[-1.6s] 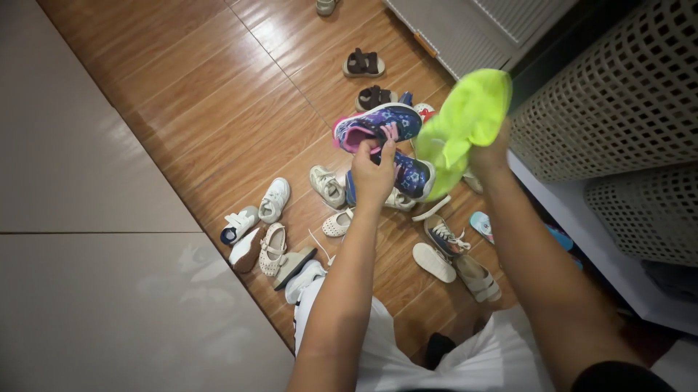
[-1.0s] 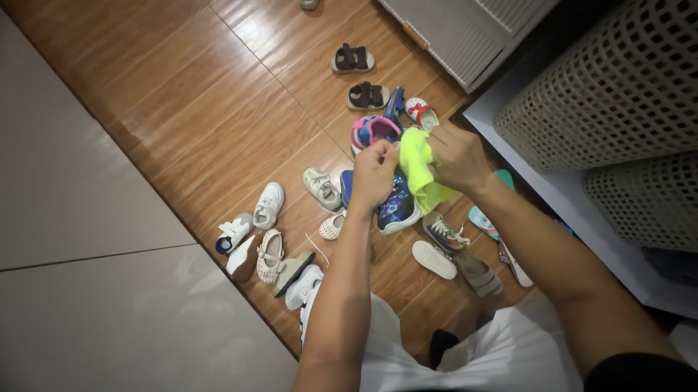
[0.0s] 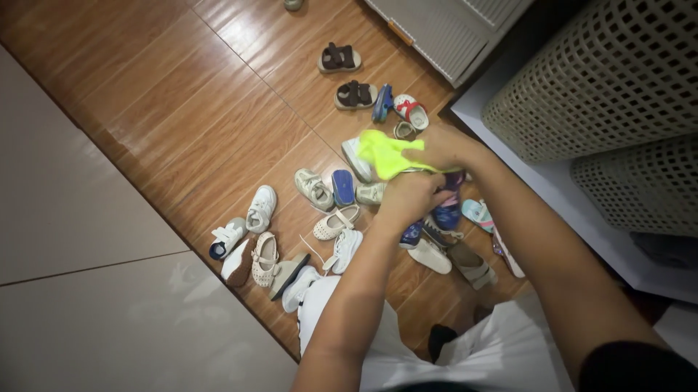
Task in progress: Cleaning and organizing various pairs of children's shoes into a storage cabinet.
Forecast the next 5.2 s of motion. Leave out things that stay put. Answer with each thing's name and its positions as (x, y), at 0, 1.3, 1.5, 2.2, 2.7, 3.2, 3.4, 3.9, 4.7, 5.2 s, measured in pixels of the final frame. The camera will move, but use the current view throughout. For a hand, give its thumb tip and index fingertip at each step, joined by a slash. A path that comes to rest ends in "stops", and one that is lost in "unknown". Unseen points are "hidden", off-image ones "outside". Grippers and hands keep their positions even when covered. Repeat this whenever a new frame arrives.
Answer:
pair of navy and pink sneakers: (438, 209) outside hidden hidden hidden hidden hidden hidden hidden hidden
neon yellow cloth: (390, 154) (430, 176) stops
left hand: (450, 198)/(438, 188) outside unknown
right hand: (408, 158)/(419, 150) outside outside unknown

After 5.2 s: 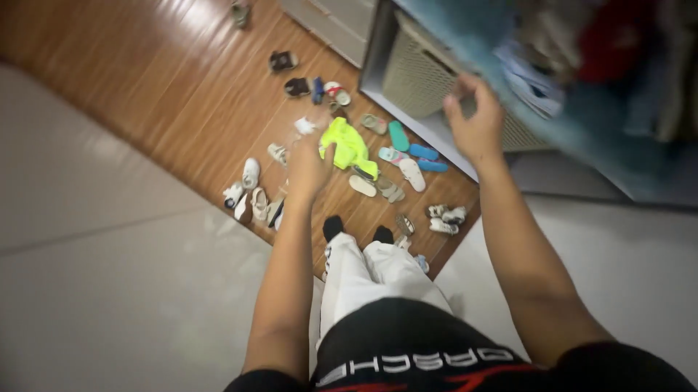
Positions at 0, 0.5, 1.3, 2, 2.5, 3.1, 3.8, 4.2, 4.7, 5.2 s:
neon yellow cloth: (347, 145) (347, 145) (347, 145) (347, 145) (347, 145) (347, 145) (347, 145) (347, 145) (347, 145) (355, 130)
white velcro sneaker: (305, 125) (305, 125) (305, 125) (252, 138) (271, 151) (313, 154) (314, 151) (312, 142) (298, 148) (287, 139)
white lace-up sneaker: (251, 173) (251, 173) (251, 173) (251, 173) (251, 173) (248, 176) (258, 163) (285, 163) (302, 175) (301, 158)
left hand: (331, 144)/(324, 122) (332, 239)/(324, 237) (277, 182)/(272, 175) (263, 177)/(241, 175) (276, 152)/(274, 145) (247, 172)/(253, 175) (253, 163)/(260, 164) (281, 157)/(270, 154) (304, 161)/(291, 148) (291, 147)/(285, 149)
right hand: (449, 100)/(462, 78) (351, 192)/(353, 181) (289, 157)/(291, 148) (271, 159)/(265, 150) (273, 164)/(271, 157) (314, 162)/(314, 154) (315, 159)/(315, 149) (314, 150)/(314, 139) (309, 152)/(304, 143) (353, 151)/(360, 140)

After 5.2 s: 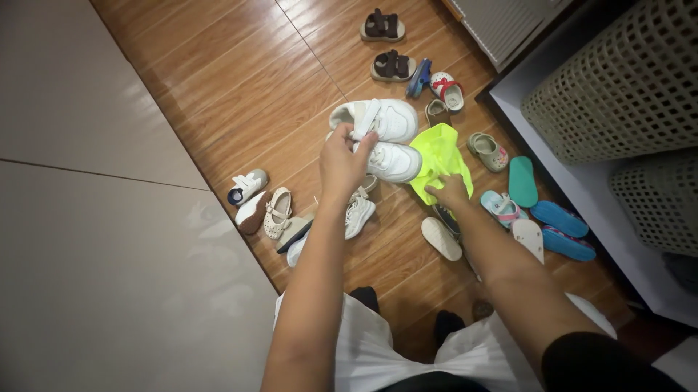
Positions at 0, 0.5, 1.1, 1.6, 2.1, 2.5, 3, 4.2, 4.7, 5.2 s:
neon yellow cloth: (440, 161) (490, 83) (430, 141) (525, 92) (499, 76) (472, 106) (476, 131) (462, 126) (411, 146) (437, 201)
white velcro sneaker: (377, 119) (386, 104) (390, 112) (419, 113) (439, 136) (460, 177) (402, 119) (395, 102) (393, 110) (418, 124)
white lace-up sneaker: (390, 161) (410, 133) (427, 147) (445, 161) (439, 187) (431, 204) (419, 168) (441, 116) (442, 145) (442, 174)
left hand: (375, 136)/(361, 136) (387, 120)/(369, 118) (414, 133)/(399, 127) (415, 125)/(405, 132) (426, 130)/(416, 145) (450, 159)/(438, 161) (374, 107)/(397, 113) (385, 118)/(386, 123) (405, 153)/(398, 133) (415, 147)/(404, 144)
right hand: (424, 188)/(437, 178) (478, 121)/(460, 116) (413, 154)/(434, 121) (458, 113)/(459, 86) (478, 87)/(477, 69) (446, 112)/(448, 96) (452, 106)/(447, 90) (420, 143)/(416, 135) (414, 166)/(413, 161) (436, 171)/(453, 165)

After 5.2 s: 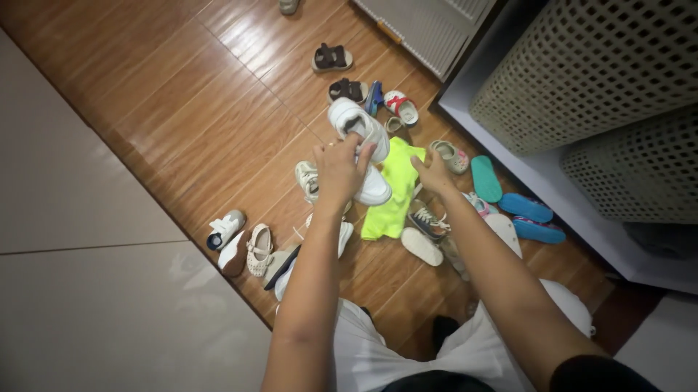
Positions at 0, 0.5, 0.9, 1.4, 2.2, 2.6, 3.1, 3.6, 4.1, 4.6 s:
white velcro sneaker: (359, 127) (502, 109) outside hidden hidden hidden hidden outside hidden hidden
white lace-up sneaker: (371, 185) (483, 189) hidden hidden hidden hidden hidden hidden hidden hidden
left hand: (372, 145)/(361, 145) (523, 143)/(513, 98) unknown
right hand: (411, 158)/(428, 147) (510, 149)/(472, 134) outside unknown

